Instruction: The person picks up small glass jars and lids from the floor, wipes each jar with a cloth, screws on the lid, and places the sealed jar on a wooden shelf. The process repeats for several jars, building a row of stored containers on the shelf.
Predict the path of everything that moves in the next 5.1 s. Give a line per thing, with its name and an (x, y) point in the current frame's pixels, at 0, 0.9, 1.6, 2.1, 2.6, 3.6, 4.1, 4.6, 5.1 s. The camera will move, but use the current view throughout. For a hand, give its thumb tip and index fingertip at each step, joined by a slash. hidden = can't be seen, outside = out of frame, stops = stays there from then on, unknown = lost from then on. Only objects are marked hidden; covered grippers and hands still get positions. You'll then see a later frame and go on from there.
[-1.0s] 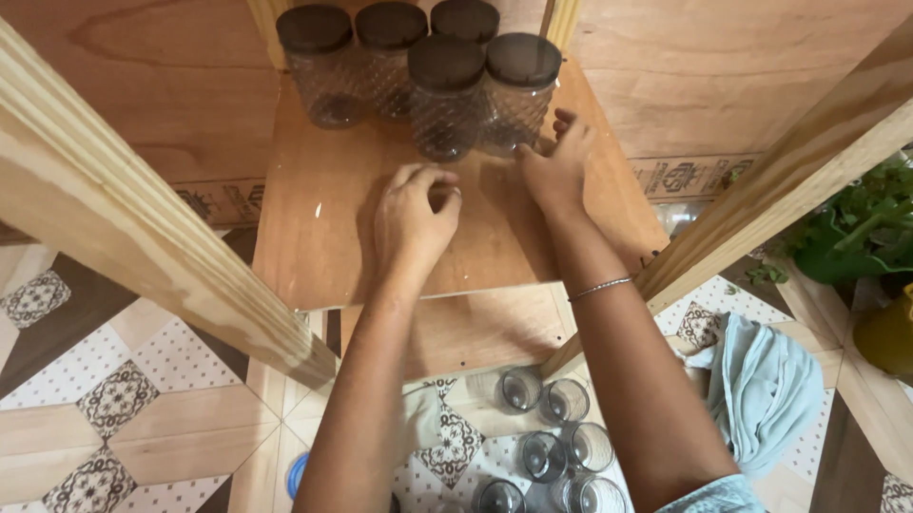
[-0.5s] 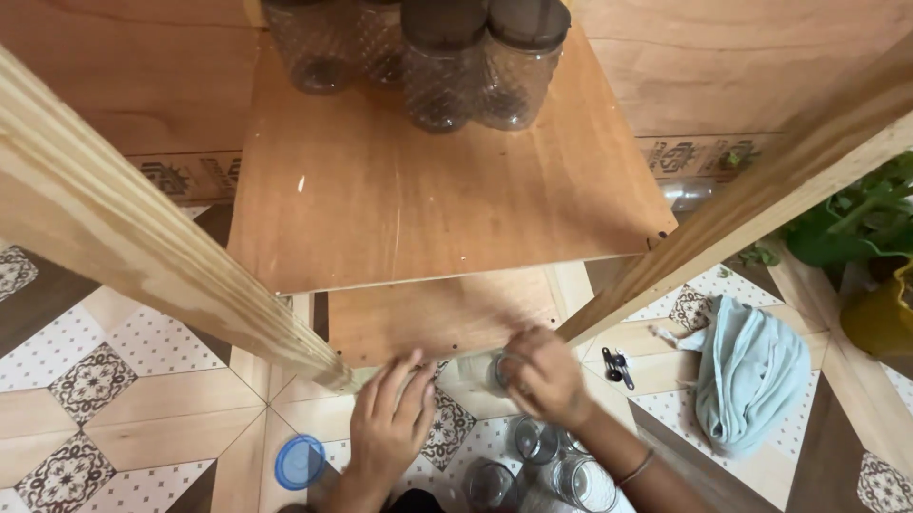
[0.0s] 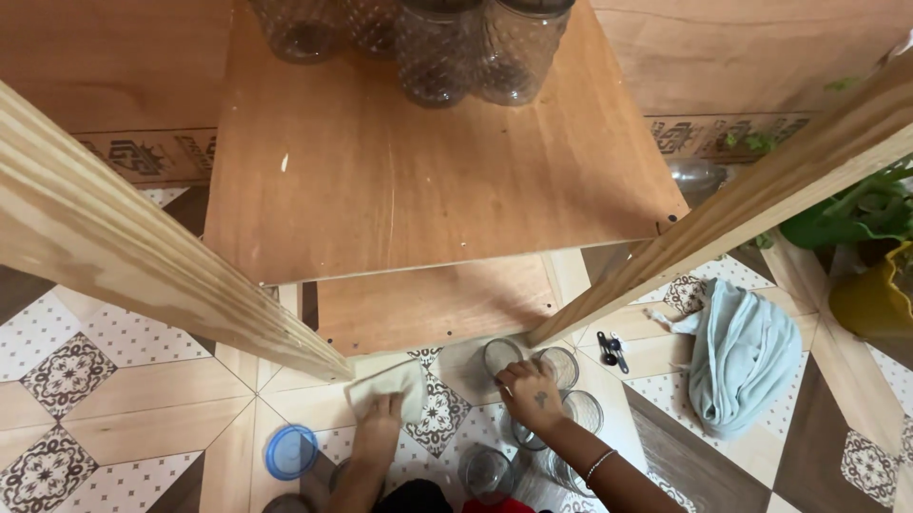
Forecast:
clear textured jar: (485, 365) (443, 421) (428, 418) (418, 416) (441, 408) (457, 418) (454, 432) (454, 434) (567, 111)
small off-white wiping cloth: (388, 388) (422, 395) (406, 379) (392, 380) (432, 478) (461, 418) (459, 427) (459, 429) (570, 99)
left hand: (388, 417)/(394, 388) (438, 415)/(433, 377) (417, 392)/(422, 379) (381, 384)/(415, 380) (414, 401)/(435, 399) (435, 412)/(446, 410) (483, 388)/(496, 389) (483, 399)/(488, 386) (613, 74)/(593, 105)
right hand: (503, 389)/(501, 381) (449, 453)/(438, 435) (452, 444)/(444, 430) (454, 472)/(434, 458) (440, 459)/(448, 369) (469, 386)/(459, 372) (482, 380)/(444, 380) (480, 376)/(442, 378) (591, 90)/(558, 79)

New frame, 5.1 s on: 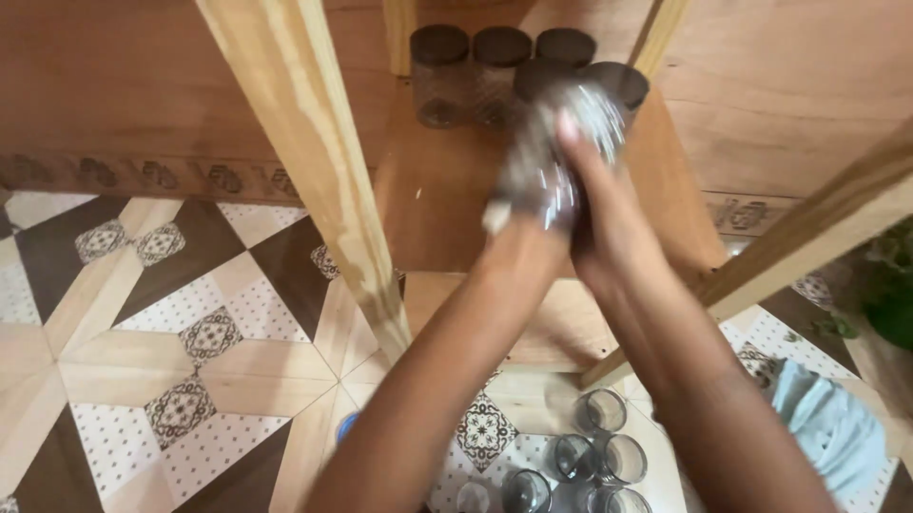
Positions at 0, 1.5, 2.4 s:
clear textured jar: (559, 154) (460, 168) (501, 180)
small off-white wiping cloth: (562, 145) (464, 147) (503, 176)
left hand: (597, 126)/(585, 148) (483, 179)/(477, 155) (437, 171)/(432, 135)
right hand: (572, 140)/(553, 131) (437, 164)/(471, 113) (573, 176)/(450, 111)

